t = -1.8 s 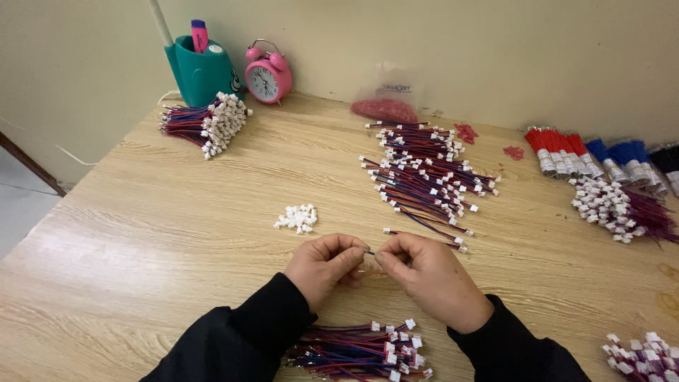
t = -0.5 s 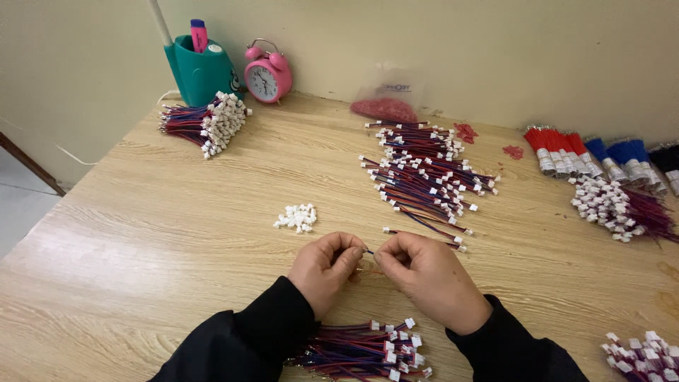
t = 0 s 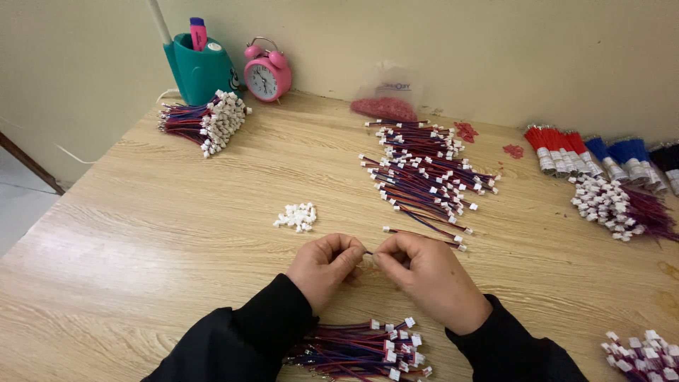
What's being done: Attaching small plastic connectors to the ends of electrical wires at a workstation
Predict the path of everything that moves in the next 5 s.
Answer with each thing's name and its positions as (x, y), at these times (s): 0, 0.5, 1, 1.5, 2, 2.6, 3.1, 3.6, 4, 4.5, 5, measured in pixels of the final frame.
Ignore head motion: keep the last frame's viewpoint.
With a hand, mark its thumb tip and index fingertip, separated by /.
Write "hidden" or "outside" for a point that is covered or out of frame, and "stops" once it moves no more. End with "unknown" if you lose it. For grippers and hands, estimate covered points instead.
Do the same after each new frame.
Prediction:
left hand: (361, 249)/(359, 255) (358, 247)/(359, 250) (353, 244)/(355, 241) (353, 247)/(356, 241) (356, 250)/(356, 244) (358, 252)/(360, 247) (359, 255)/(361, 248) (356, 248)/(358, 241) stops
right hand: (377, 258)/(378, 264) (380, 255)/(381, 263) (375, 259)/(379, 269) (380, 256)/(383, 267) (381, 257)/(383, 268) (381, 260)/(384, 272) (379, 258)/(383, 271) (375, 251)/(369, 254) (369, 262)/(363, 262) (375, 254)/(383, 255) (378, 252)/(383, 255)

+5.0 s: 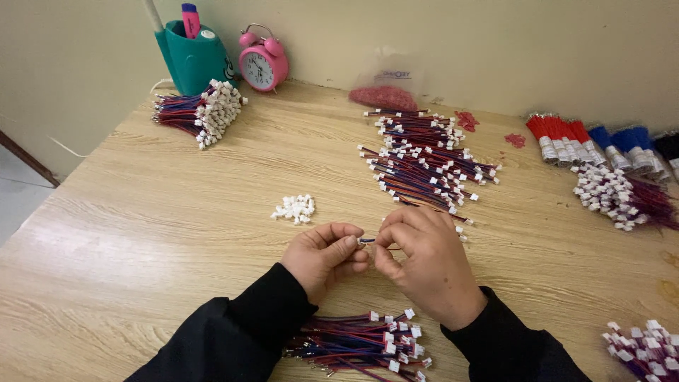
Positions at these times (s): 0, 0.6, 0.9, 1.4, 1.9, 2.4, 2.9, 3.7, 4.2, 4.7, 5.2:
red and blue wire pair: (373, 243) (374, 244) (371, 245) (414, 231) stops
red and blue wire pair: hidden hidden hidden hidden (366, 304) (386, 260) (372, 255) (371, 241) (367, 234) (370, 241) (378, 247)
small white plastic connector: (359, 241) (360, 243) (361, 243) (387, 230) (385, 221) stops
left hand: (355, 240)/(358, 234) (357, 242)/(360, 237) (357, 243)/(360, 237) (353, 237)/(352, 215) (366, 243)/(369, 230) (369, 259)/(369, 265) (357, 253)/(355, 259) (361, 242)/(361, 246) (353, 232)/(355, 239) (357, 238)/(360, 240) (296, 211)/(300, 205)
right hand: (378, 245)/(384, 248) (376, 245)/(384, 249) (374, 245)/(379, 250) (398, 230)/(400, 226) (374, 307)/(382, 300) (400, 264)/(401, 264) (380, 259)/(384, 246) (375, 244)/(384, 254) (373, 236)/(378, 248) (374, 244)/(376, 254) (377, 244)/(379, 253)

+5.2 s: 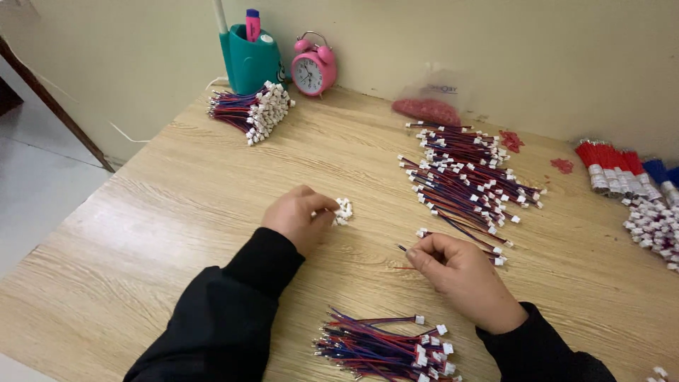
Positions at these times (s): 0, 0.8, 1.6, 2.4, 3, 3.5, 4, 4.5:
small white plastic connector: hidden (361, 241) (389, 251) stops
left hand: (331, 213)/(335, 208) (363, 242)/(364, 233) (383, 249)/(386, 243) (384, 252)/(391, 246) stops

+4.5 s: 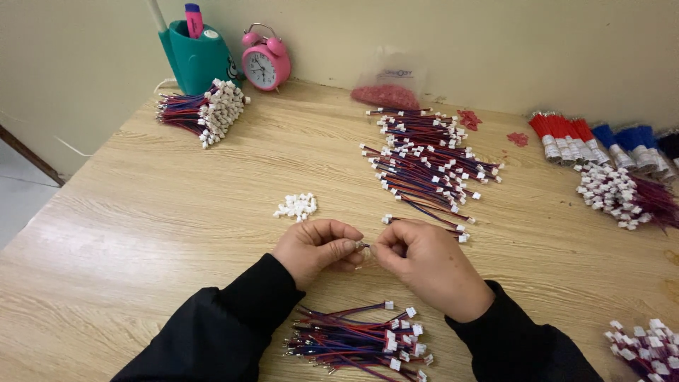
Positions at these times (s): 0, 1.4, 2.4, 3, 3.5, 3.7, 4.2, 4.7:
right hand: (376, 250)/(383, 260) (373, 252)/(378, 261) (372, 245)/(368, 247) (361, 246)/(356, 240) (373, 243)/(375, 246) stops

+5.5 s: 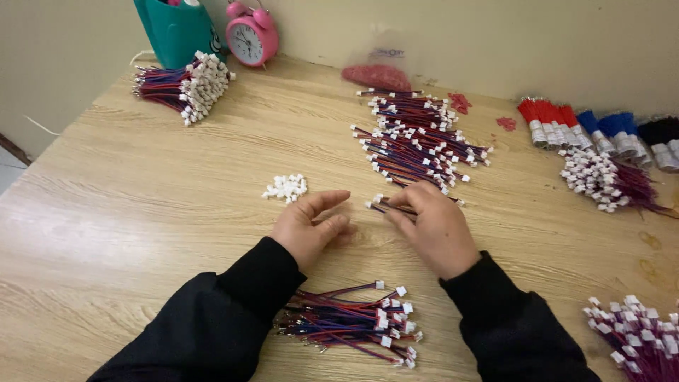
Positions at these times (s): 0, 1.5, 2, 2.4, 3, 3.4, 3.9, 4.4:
red and blue wire pair: hidden (370, 218) (363, 215) (360, 218) (357, 217) (356, 208) (354, 215) (358, 216)
left hand: (347, 218)/(347, 197) (339, 221)/(341, 227) (341, 210)/(345, 208) (348, 217)/(347, 218) (346, 214)/(346, 216) stops
right hand: (389, 215)/(389, 207) (381, 232)/(387, 201) (366, 221)/(374, 231) (362, 224)/(369, 234) (360, 221)/(370, 236) (363, 214)/(359, 211) (358, 218)/(359, 228) (363, 218)/(362, 225)

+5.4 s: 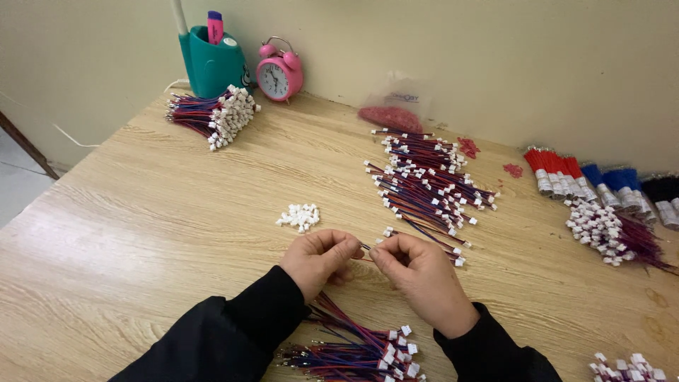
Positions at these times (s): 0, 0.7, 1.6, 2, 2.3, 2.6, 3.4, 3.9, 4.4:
red and blue wire pair: (367, 250) (365, 255) (364, 255) (367, 255) (367, 256) (367, 253) (373, 263) stops
left hand: (355, 242)/(358, 249) (357, 244)/(357, 250) (357, 244)/(357, 251) (355, 245)/(358, 250) (355, 242)/(357, 253) (353, 239)/(356, 252) (292, 205)/(290, 200) (287, 224)/(280, 223) (342, 237)/(350, 230)
right hand: (372, 253)/(372, 259) (370, 257)/(370, 263) (369, 259)/(369, 264) (371, 257)/(373, 265) (370, 259)/(369, 264) (371, 257)/(371, 265) (373, 260)/(375, 270) (371, 263)/(374, 272) (376, 263)/(379, 275)

